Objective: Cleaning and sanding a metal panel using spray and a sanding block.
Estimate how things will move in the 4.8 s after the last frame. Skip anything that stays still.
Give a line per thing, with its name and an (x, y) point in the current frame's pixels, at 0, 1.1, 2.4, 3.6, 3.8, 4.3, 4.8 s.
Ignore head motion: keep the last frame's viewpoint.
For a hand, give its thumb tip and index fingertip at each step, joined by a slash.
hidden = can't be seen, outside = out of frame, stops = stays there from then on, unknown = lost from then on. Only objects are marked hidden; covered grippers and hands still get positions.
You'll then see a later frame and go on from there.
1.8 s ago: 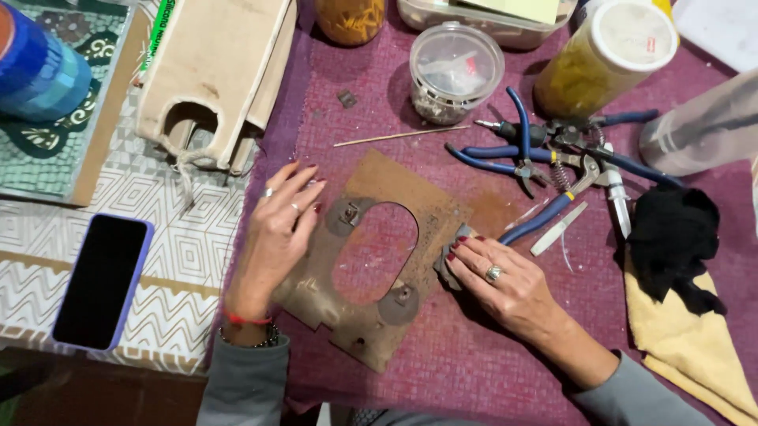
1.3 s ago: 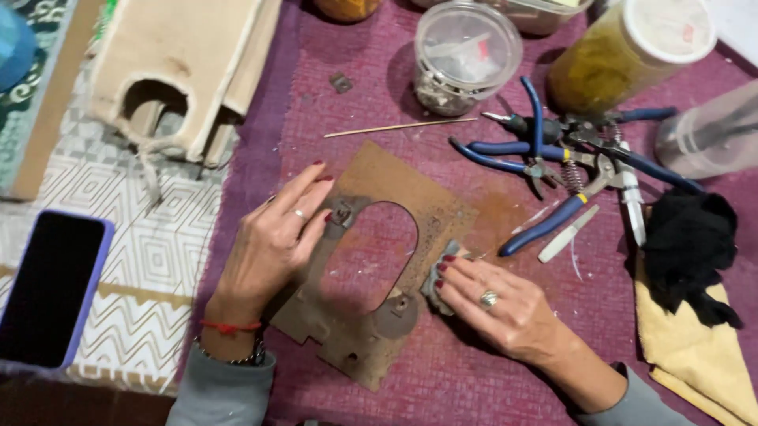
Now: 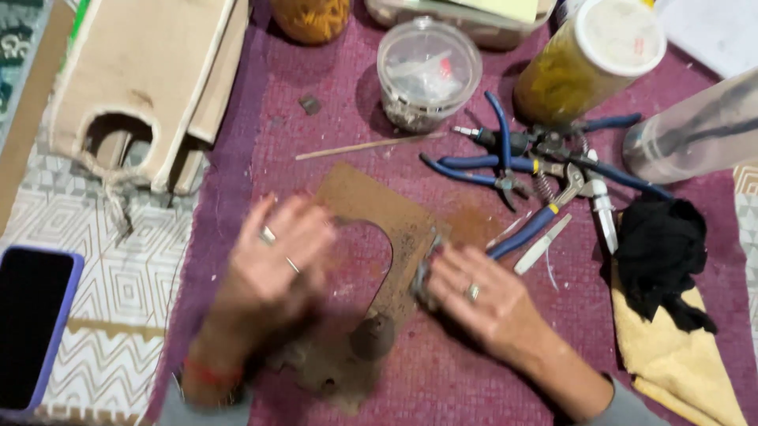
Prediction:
folded gray sandpaper: (426, 275) (441, 257) (428, 257) (402, 309) (408, 284) (398, 291) (409, 289)
left hand: (323, 256)/(330, 230) (405, 360)/(400, 314) (402, 365)/(384, 310) (381, 349)/(350, 276) (379, 347)/(348, 276) (381, 341)/(349, 272) (382, 335)/(346, 272)
right hand: (441, 289)/(427, 275) (456, 288)/(445, 264) (444, 289)/(437, 266) (423, 329)/(437, 324) (431, 317)/(434, 309) (422, 315)/(416, 301) (435, 310)/(428, 297)

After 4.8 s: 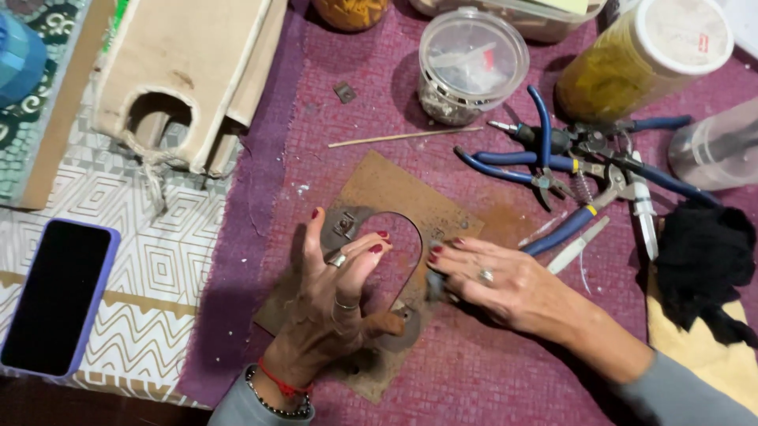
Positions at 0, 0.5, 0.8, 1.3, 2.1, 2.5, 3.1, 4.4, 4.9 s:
folded gray sandpaper: (436, 276) (435, 301) (435, 294) (437, 275) (418, 310) (418, 318) (413, 313) (420, 293) (421, 319)
left hand: (412, 321)/(378, 254) (411, 316)/(376, 253) (409, 311)/(374, 254) (407, 314)/(374, 253) (403, 316)/(368, 248) (399, 306)/(368, 250) (399, 311)/(367, 251) (381, 282)/(369, 253) (394, 309)/(365, 255)
right hand: (463, 299)/(455, 285) (462, 327)/(478, 318) (463, 319)/(480, 313) (464, 298)/(471, 288) (451, 329)/(465, 319) (457, 327)/(475, 322) (447, 332)/(456, 322) (451, 322)/(450, 305) (451, 349)/(457, 336)

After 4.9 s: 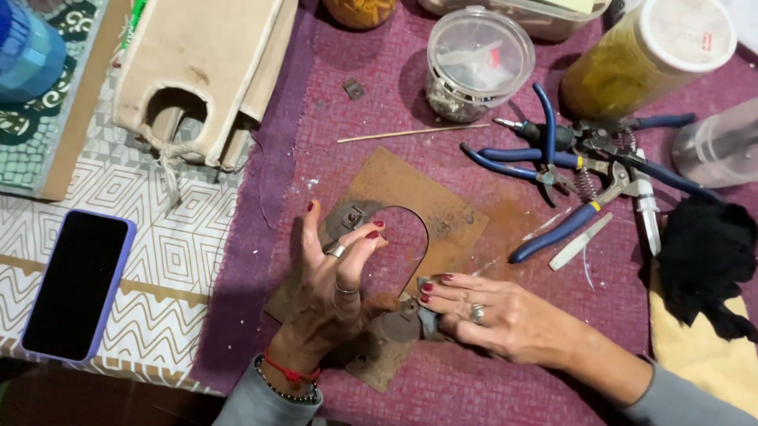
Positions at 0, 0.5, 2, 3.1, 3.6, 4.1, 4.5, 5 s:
folded gray sandpaper: (429, 310) (446, 294) (437, 309) (447, 294) (451, 283) (453, 275) (458, 262) (452, 267)
right hand: (458, 339)/(464, 327) (475, 319)/(485, 315) (449, 338)/(456, 328) (461, 301)/(455, 294) (467, 308)/(463, 304) (475, 280)/(464, 279) (485, 266)/(478, 267) (471, 278)/(470, 277)

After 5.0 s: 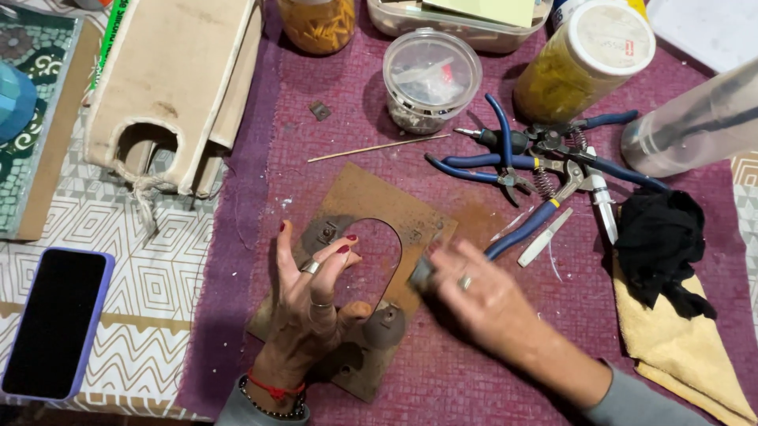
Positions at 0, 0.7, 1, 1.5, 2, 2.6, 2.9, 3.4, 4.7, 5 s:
folded gray sandpaper: (423, 270) (417, 295) (415, 295) (417, 303) (411, 285) (406, 280) (390, 242) (407, 278) (391, 241) (403, 291)
right hand: (442, 279)/(440, 278) (431, 307)/(429, 301) (429, 307)/(423, 299) (439, 322)/(443, 316) (436, 295)/(435, 290) (424, 304)/(419, 285) (408, 266)/(401, 243) (425, 301)/(422, 286) (408, 262)/(406, 244) (421, 313)/(421, 301)

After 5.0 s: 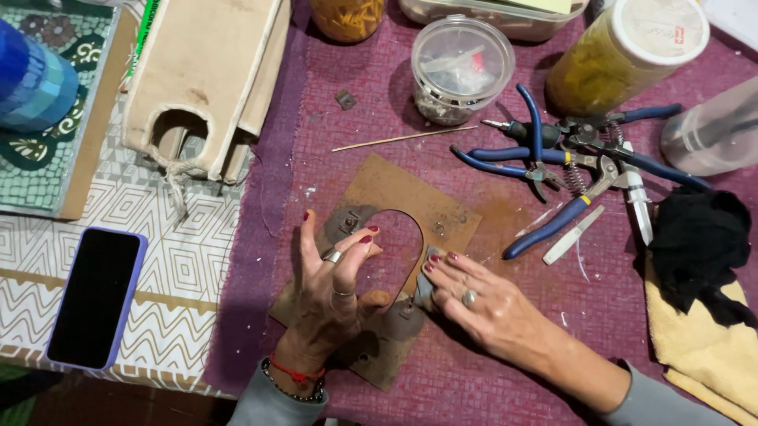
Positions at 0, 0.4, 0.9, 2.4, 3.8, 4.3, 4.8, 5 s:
folded gray sandpaper: (426, 284) (429, 257) (433, 281) (438, 285) (440, 286) (465, 236) (433, 307) (447, 275)
left hand: (394, 297)/(370, 247) (395, 301)/(372, 249) (395, 300)/(370, 250) (394, 297)/(372, 248) (391, 298)/(371, 246) (394, 300)/(371, 250) (393, 298)/(371, 248) (385, 276)/(371, 250)
right hand: (444, 306)/(444, 295) (449, 282)/(450, 268) (449, 307)/(453, 292) (463, 300)/(463, 300) (459, 302)/(455, 298) (485, 253)/(485, 247) (445, 333)/(452, 326) (467, 280)/(463, 282)

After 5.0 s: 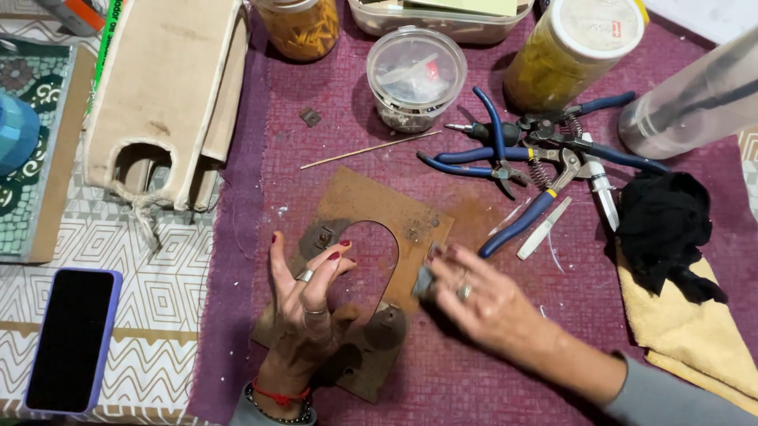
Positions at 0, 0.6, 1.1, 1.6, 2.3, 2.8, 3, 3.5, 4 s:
folded gray sandpaper: (424, 278) (407, 309) (437, 235) (413, 312) (405, 304) (435, 240) (427, 248) (423, 270) (400, 308)
left hand: (356, 286)/(339, 261) (365, 308)/(342, 261) stops
right hand: (444, 281)/(440, 283) (423, 326)/(423, 325) (462, 256)/(462, 247) (427, 330)/(430, 326) (423, 318)/(420, 317) (456, 257)/(457, 248) (433, 265)/(440, 261) (442, 271)/(439, 266) (428, 321)/(420, 319)

